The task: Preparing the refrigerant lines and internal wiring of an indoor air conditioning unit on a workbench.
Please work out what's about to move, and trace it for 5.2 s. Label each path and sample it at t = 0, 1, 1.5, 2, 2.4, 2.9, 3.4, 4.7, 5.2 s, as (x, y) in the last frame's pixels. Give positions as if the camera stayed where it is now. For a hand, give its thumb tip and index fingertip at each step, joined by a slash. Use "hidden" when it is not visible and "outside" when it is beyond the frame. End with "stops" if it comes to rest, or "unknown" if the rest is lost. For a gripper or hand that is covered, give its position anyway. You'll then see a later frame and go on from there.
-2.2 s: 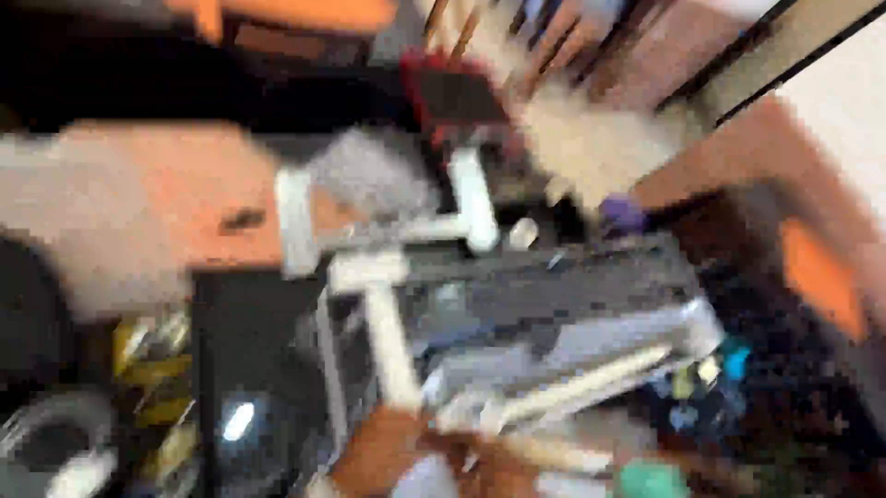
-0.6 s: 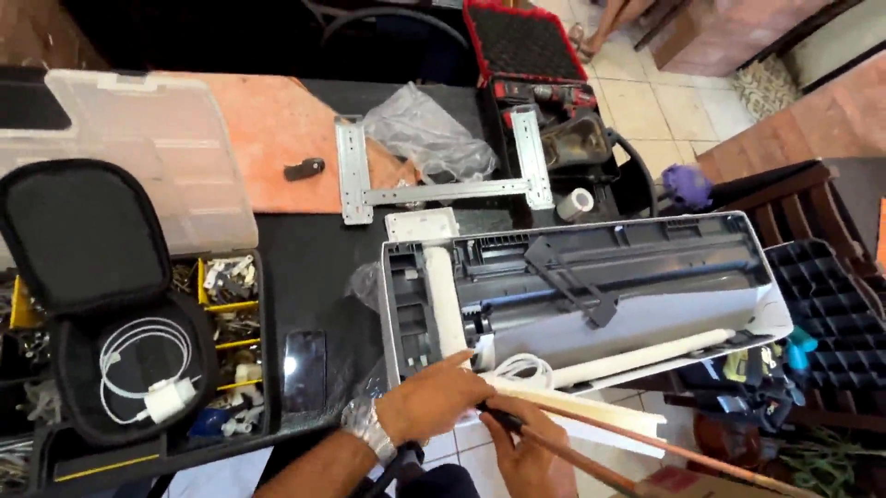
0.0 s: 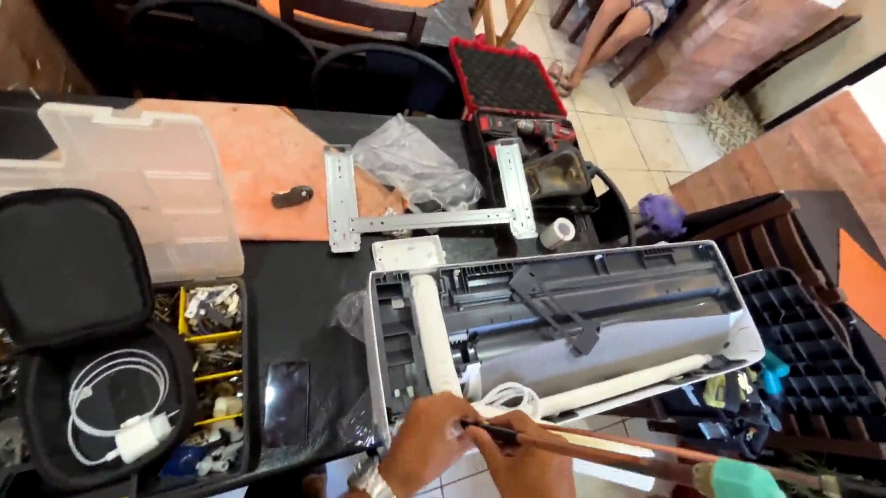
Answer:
white foam insulation sleeve: (581, 443) hidden hidden (607, 451) (577, 453) (562, 458) (459, 455) outside outside
pair of copper refrigerant pipes: (609, 451) hidden hidden hidden (619, 460) (619, 474) (619, 457) (614, 451) (603, 441)

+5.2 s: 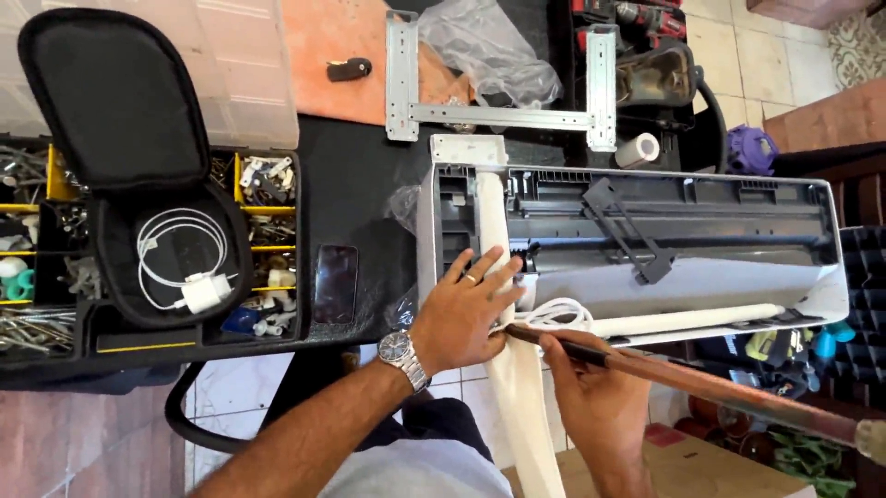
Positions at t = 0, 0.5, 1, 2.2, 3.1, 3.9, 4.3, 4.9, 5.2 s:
white foam insulation sleeve: (523, 422) (545, 418) (548, 423) (529, 423) (533, 420) (561, 420) (546, 405) (524, 418) (529, 418)
pair of copper refrigerant pipes: (685, 379) (689, 400) (696, 399) (696, 395) (695, 395) (696, 385) (689, 387) (694, 393) (696, 389)
left hand: (510, 336)/(528, 294) (504, 328)/(520, 329) (514, 325)/(528, 335) (514, 330)/(513, 330) (516, 329)/(519, 332) (505, 329)/(521, 336) (510, 322)/(524, 333) (511, 321)/(510, 327) (510, 315)/(502, 327)
right hand: (551, 341)/(550, 343) (546, 349)/(549, 345) (545, 348)/(547, 343) (559, 353)/(560, 346) (574, 358)/(574, 351) (584, 358)/(582, 349) (548, 355)/(555, 338) (522, 338)/(527, 332) (524, 341)/(526, 335)

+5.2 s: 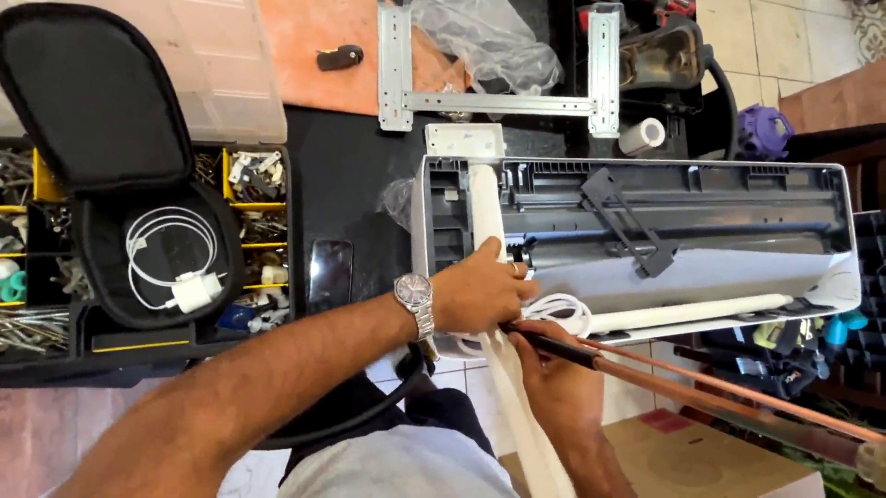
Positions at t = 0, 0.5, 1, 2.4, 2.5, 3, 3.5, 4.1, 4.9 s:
white foam insulation sleeve: (521, 415) (532, 409) (529, 414) (523, 412) (526, 412) (550, 417) (539, 419) (545, 413) (530, 413)
left hand: (503, 310)/(495, 322) (507, 339)/(504, 335) (510, 311)/(500, 321) (517, 306)/(498, 313) (517, 307)/(500, 314) (506, 312)/(507, 326) (511, 310)/(503, 326) stops
right hand: (516, 337)/(518, 331) (515, 340)/(517, 331) (521, 340)/(520, 333) (536, 350)/(536, 341) (539, 350)/(538, 343) (539, 347)/(536, 341) (560, 350)/(559, 344) (571, 360)/(568, 350) (574, 363)/(571, 351)

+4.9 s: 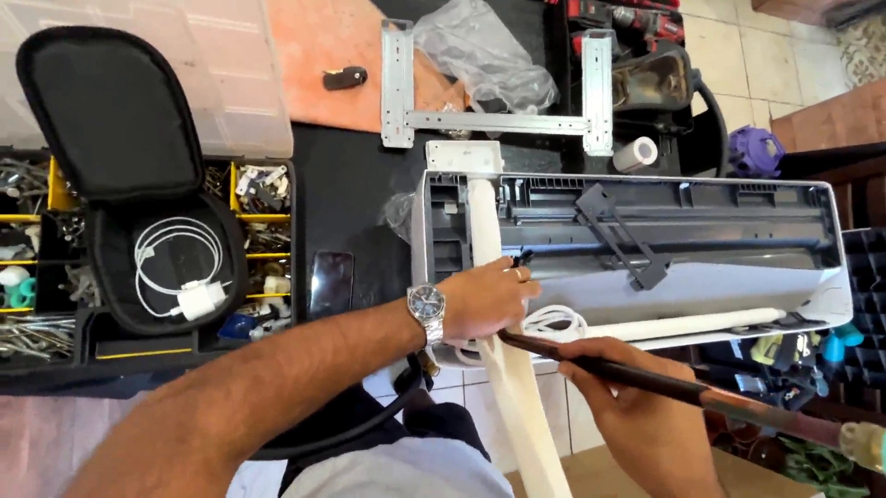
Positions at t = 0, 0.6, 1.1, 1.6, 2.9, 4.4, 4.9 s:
white foam insulation sleeve: (523, 419) (540, 429) (528, 434) (536, 430) (525, 423) (603, 439) (526, 428)
pair of copper refrigerant pipes: (685, 391) (686, 398) (684, 396) (681, 401) (679, 392) (662, 413) (674, 394)
left hand: (511, 318)/(497, 324) (496, 333)/(498, 343) (499, 324)/(493, 340) (496, 333)/(495, 342) (501, 329)/(494, 336) (505, 347)/(534, 348) (508, 332)/(494, 339)
right hand: (563, 366)/(561, 354) (566, 369)/(560, 357) (576, 374)/(575, 364) (568, 378)/(561, 357) (516, 349)/(524, 346) (498, 346)/(513, 345) (508, 344)/(514, 341)

